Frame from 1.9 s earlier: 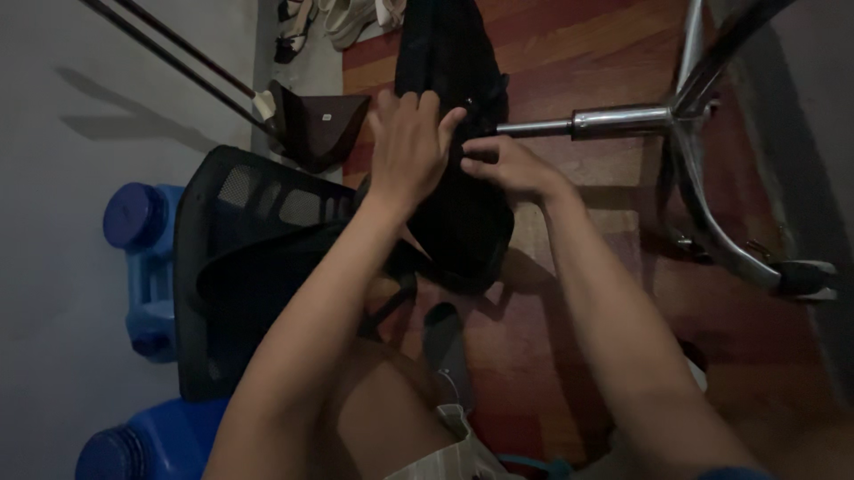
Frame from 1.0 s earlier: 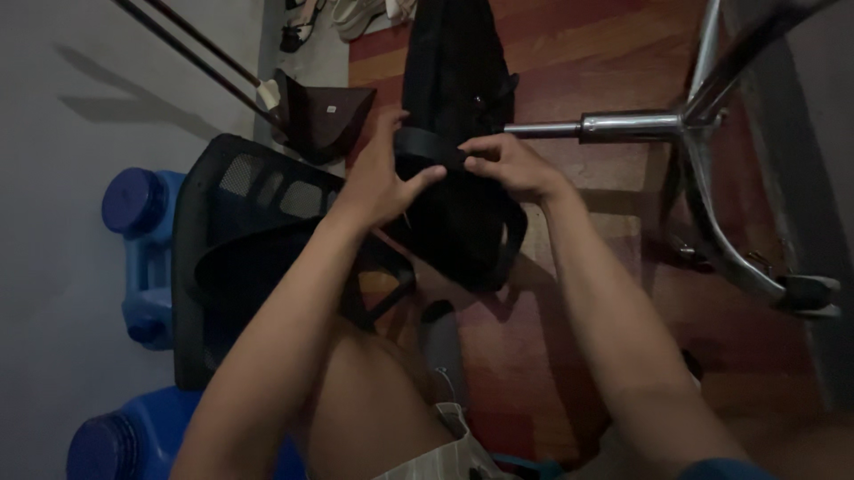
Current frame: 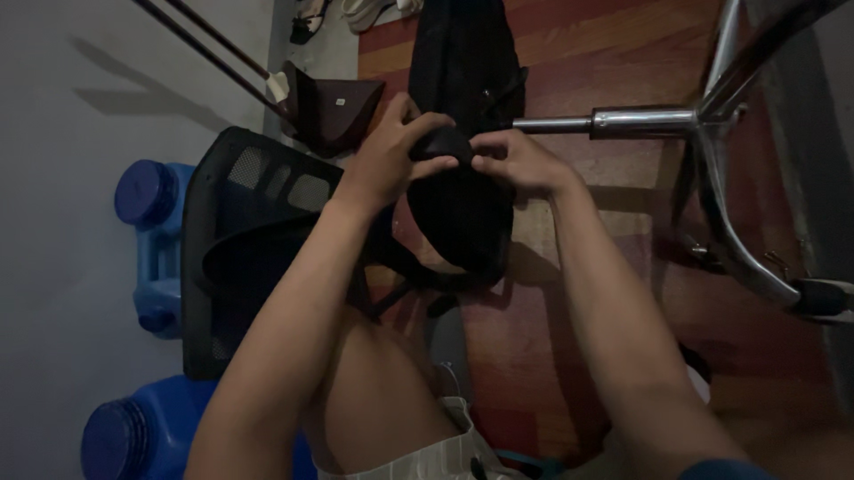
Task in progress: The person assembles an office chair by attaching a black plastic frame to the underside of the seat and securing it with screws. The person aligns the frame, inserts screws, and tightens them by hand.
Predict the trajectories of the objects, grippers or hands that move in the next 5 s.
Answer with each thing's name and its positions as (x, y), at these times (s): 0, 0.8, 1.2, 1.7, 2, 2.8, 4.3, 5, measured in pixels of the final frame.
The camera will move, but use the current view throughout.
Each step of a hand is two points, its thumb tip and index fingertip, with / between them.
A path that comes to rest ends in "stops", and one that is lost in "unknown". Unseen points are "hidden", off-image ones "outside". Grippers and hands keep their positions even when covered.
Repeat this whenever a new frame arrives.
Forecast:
black plastic armrest frame: (443, 144) (445, 143) (443, 146) (440, 144) (441, 145) (439, 150) (446, 174) (442, 151)
left hand: (454, 167)/(449, 123) (453, 172)/(450, 118) (452, 169)/(447, 115) (450, 169)/(444, 124) (448, 167)/(441, 125) (449, 175)/(442, 129) (453, 197)/(440, 152) (447, 166)/(432, 129)

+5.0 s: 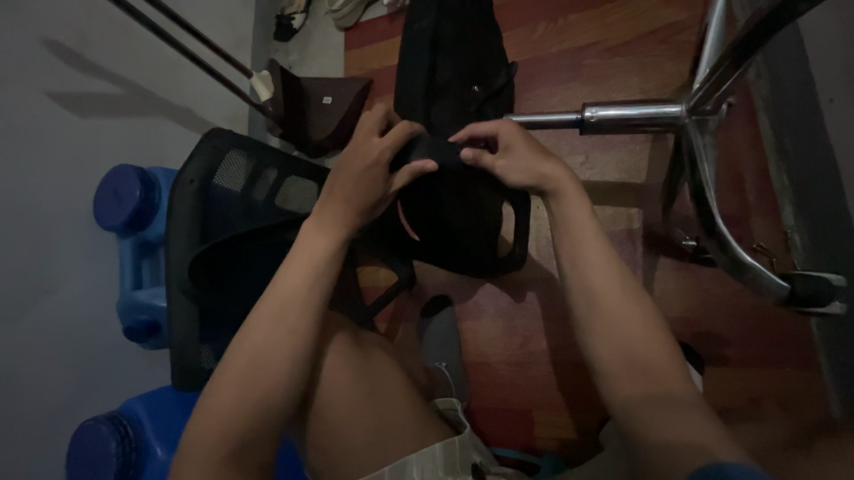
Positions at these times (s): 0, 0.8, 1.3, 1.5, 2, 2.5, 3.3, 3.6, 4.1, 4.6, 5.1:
black plastic armrest frame: (431, 151) (430, 146) (430, 148) (430, 147) (430, 143) (429, 148) (428, 150) (427, 149) (422, 153) (428, 157) (425, 199)
small metal screw: hidden hidden hidden hidden hidden hidden hidden (453, 156) (450, 153) (466, 160) (449, 177)
left hand: (436, 168)/(420, 129) (433, 164)/(414, 127) (430, 166)/(416, 129) (428, 165)/(415, 130) (425, 157)/(417, 126) (422, 162)/(419, 131) (430, 171)/(424, 133) (432, 171)/(423, 131) (430, 171)/(422, 133) (440, 179)/(432, 139) (435, 224)/(428, 179)
right hand: (460, 154)/(449, 143) (455, 153)/(446, 141) (454, 156)/(446, 145) (454, 156)/(445, 150) (455, 155)/(445, 148) (454, 163)/(445, 155) (451, 158)/(443, 151) (451, 158)/(443, 144) (450, 160)/(456, 155) (480, 153)/(482, 151) (462, 171)/(461, 182)

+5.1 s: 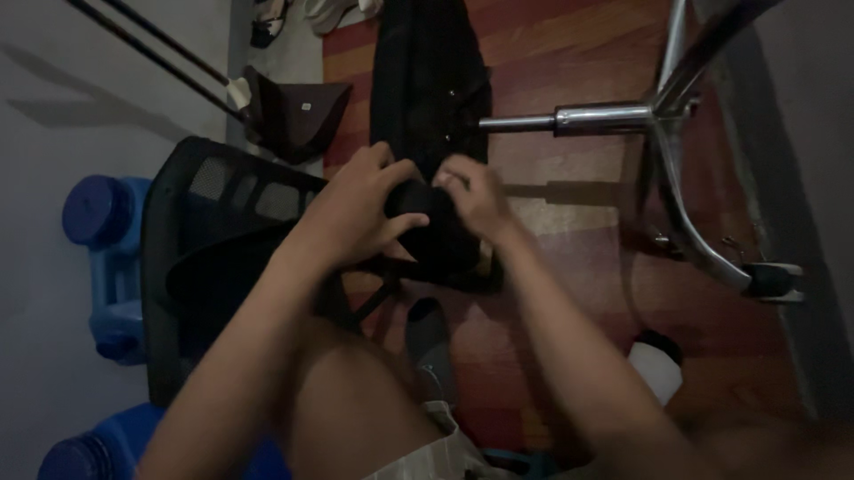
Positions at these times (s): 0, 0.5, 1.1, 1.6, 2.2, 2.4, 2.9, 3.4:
small metal screw: (439, 179) (443, 178) (448, 177) (444, 160) (439, 155) stops
left hand: (424, 225)/(417, 181) (432, 158)/(387, 72) (430, 159)/(384, 73) (434, 156)/(393, 78) (429, 144)/(388, 81) (417, 122)/(387, 89) (422, 218)/(408, 173) (421, 216)/(413, 174)
right hand: (451, 173)/(450, 184) (458, 179)/(453, 190) (459, 172)/(449, 183) (454, 160)/(452, 153) (445, 157)/(439, 154) (440, 156)/(446, 158) (442, 150)/(443, 155) (438, 145)/(433, 152)

